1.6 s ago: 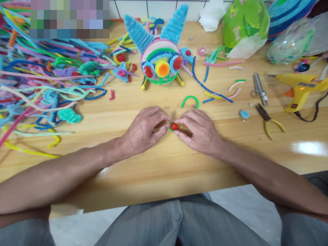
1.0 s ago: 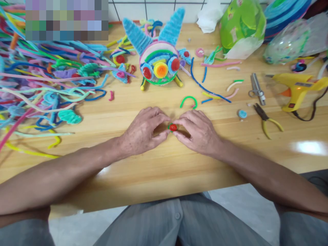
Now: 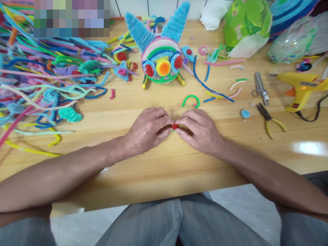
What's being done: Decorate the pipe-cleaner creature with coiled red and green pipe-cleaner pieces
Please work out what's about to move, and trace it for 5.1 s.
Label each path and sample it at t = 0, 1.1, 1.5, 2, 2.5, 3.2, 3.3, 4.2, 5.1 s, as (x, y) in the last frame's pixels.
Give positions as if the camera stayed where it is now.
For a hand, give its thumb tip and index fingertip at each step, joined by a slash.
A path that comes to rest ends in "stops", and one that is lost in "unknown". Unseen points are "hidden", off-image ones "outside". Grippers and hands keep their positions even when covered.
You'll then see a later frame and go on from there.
left hand: (171, 127)/(173, 127) (170, 127)/(172, 126) (172, 128)/(173, 123) (173, 130)/(173, 124) (171, 128)/(169, 130) (170, 124)/(172, 125) (170, 124)/(172, 125) (162, 113)/(159, 119) (167, 119)/(166, 122)

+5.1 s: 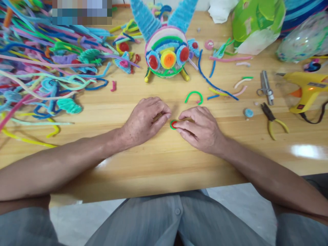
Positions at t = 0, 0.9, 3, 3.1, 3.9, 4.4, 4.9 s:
yellow hot glue gun: (307, 85) (307, 85) outside outside (262, 2) (239, 26) (240, 26)
left hand: (169, 114)/(168, 117) (166, 112)/(169, 114) (166, 105)/(161, 110) (157, 90)/(151, 99) (168, 78)/(154, 49) (169, 79)/(161, 37) (168, 78)/(162, 38)
right hand: (179, 128)/(174, 128) (178, 128)/(175, 128) (321, 52)/outside (316, 33)/outside (220, 38)/(226, 45) (208, 47)/(215, 50) (226, 44)/(229, 32)

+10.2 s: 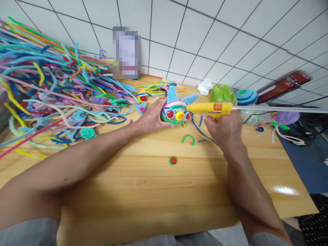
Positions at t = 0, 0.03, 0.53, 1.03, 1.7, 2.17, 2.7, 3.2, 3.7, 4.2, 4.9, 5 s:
red and green pipe-cleaner coil: (173, 161) (173, 161) (173, 161) (173, 161) (173, 161) (173, 161) (173, 161) (173, 161) (176, 158) (189, 107) (182, 107) (181, 106)
yellow hot glue gun: (211, 109) (211, 109) (209, 108) (209, 109) (250, 102) (285, 147) (264, 144) stops
right hand: (209, 116)/(209, 114) (209, 116)/(209, 114) (209, 117)/(208, 114) (209, 117)/(207, 113) (233, 110)/(234, 110) (270, 146)/(270, 148) (262, 156)/(271, 155) (174, 168)/(174, 160) (179, 159)/(178, 157) (188, 111)/(188, 107) (184, 107)/(179, 104) (184, 106)/(179, 104)

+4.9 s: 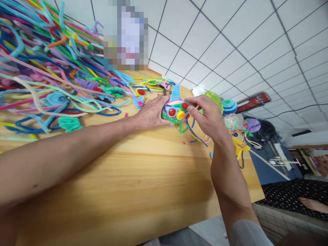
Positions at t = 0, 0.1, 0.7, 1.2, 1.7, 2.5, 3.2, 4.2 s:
curved green pipe-cleaner piece: (182, 131) (182, 131) (182, 131) (182, 131) (182, 131) (182, 131) (176, 127) (201, 125)
right hand: (187, 107)/(182, 104) (187, 106)/(183, 103) (185, 107)/(182, 104) (187, 106)/(184, 106) (187, 107)/(183, 107) (194, 125)/(193, 126) (177, 133)/(175, 136) (201, 128)/(198, 123)

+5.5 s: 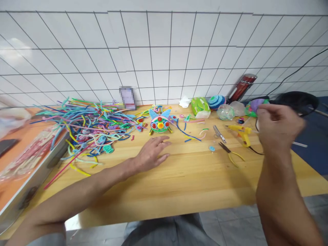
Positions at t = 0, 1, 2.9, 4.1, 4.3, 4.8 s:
red and green pipe-cleaner coil: (160, 119) (160, 119) (157, 115) stops
curved green pipe-cleaner piece: hidden (231, 108) (185, 129) (178, 133) (177, 135) (178, 137)
left hand: (168, 153)/(171, 144) (154, 143)/(156, 138) (162, 129)/(156, 116) unknown
right hand: (255, 114)/(247, 110) (233, 98)/(231, 100) (186, 121)/(187, 126) (176, 136)/(175, 134) stops

